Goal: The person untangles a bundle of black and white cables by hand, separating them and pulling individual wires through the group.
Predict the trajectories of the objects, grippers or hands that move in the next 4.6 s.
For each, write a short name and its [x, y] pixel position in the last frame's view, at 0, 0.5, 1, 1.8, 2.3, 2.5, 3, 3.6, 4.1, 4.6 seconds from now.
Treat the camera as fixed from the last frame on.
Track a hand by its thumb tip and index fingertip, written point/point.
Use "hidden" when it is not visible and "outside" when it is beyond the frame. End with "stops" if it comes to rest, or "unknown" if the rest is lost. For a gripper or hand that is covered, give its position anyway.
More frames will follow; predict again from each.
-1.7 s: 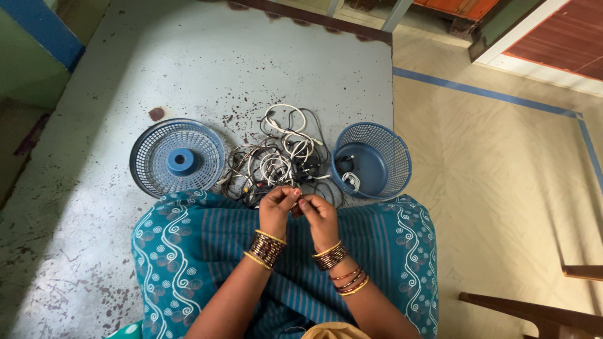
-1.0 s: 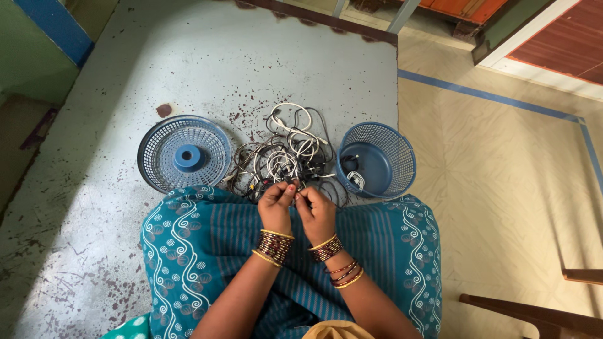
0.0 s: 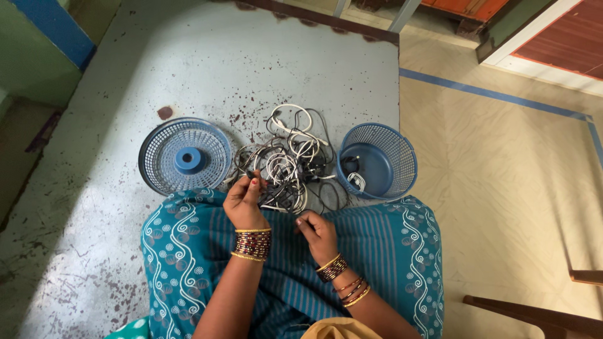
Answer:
thin black cable: [280, 209] [307, 200] [309, 201] [283, 204] [300, 195] [307, 199] [315, 212] [316, 201] [311, 209] [314, 209]
left hand: [255, 180]/[253, 174] [299, 188]/[298, 177] [307, 193]/[307, 191] [262, 177]/[262, 175] [274, 174]/[279, 175] [290, 184]/[292, 192] [310, 216]/[309, 214] [307, 201]/[306, 198] [304, 199]/[304, 200] [308, 209]/[309, 206]
right hand: [298, 220]/[298, 226] [315, 210]/[312, 216] [310, 203]/[310, 206] [303, 212]/[303, 217] [315, 209]/[310, 214] [318, 210]/[313, 214] [316, 218]/[317, 223] [320, 204]/[321, 197] [319, 214]/[315, 221] [314, 214]/[317, 214]

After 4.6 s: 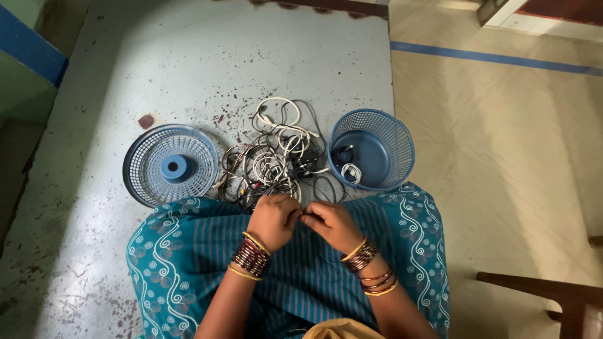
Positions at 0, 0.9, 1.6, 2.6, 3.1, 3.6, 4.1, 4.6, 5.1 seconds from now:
thin black cable: [302, 213] [311, 208] [315, 215] [304, 202] [312, 205] [315, 220] [307, 215] [310, 217] [331, 232]
left hand: [295, 213]/[297, 211] [273, 203]/[274, 204] [311, 221]/[308, 218] [284, 208]/[283, 206] [292, 213]/[291, 211] [291, 219]/[293, 217] [303, 223]/[300, 220] [304, 222]/[303, 221] [297, 241]/[298, 238]
right hand: [303, 218]/[307, 217] [346, 208]/[345, 216] [317, 222]/[319, 222] [320, 204]/[323, 199] [328, 204]/[325, 206] [337, 221]/[336, 231] [308, 222]/[310, 216] [311, 222]/[318, 221] [364, 225]/[364, 224]

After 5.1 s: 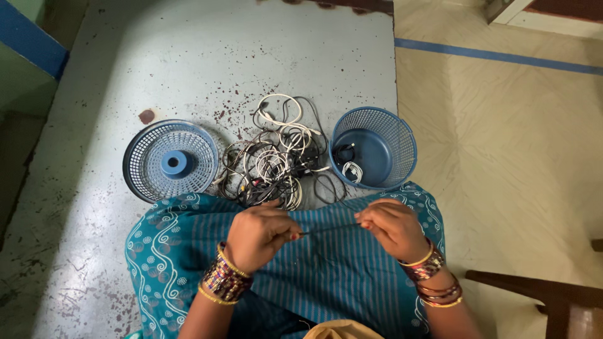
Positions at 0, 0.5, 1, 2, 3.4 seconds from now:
thin black cable: [330, 228] [340, 259] [347, 272] [370, 279] [335, 303]
left hand: [295, 236]/[296, 233] [297, 261]/[294, 239] outside [286, 333]/[285, 327] [335, 328]/[328, 338]
right hand: [363, 222]/[363, 221] [370, 255]/[373, 263] [362, 336]/[369, 327] [399, 277]/[397, 277] [371, 296]/[360, 297]

